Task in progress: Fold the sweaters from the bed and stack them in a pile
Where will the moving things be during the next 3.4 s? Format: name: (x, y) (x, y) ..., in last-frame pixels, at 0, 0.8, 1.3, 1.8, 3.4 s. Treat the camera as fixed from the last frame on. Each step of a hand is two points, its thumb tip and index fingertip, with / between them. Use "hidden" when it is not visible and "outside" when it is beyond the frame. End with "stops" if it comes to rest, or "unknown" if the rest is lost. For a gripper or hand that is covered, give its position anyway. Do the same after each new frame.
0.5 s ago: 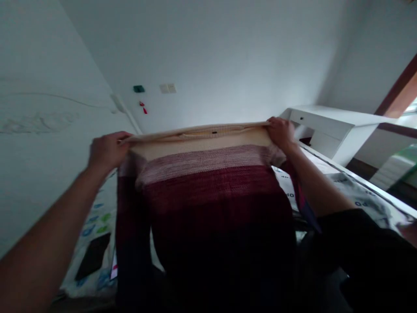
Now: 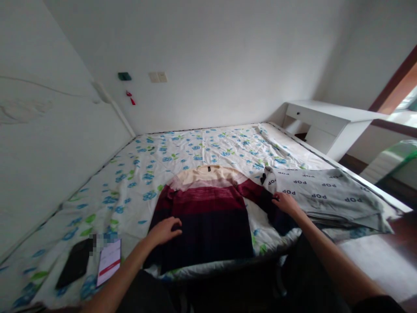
cream, burgundy and navy sweater: (207, 211) (207, 214) (207, 216) (215, 213) (221, 215)
left hand: (177, 232)/(180, 228) (216, 264)/(223, 249) (245, 252)/(250, 253) (215, 240)/(214, 234) (195, 248)/(190, 240)

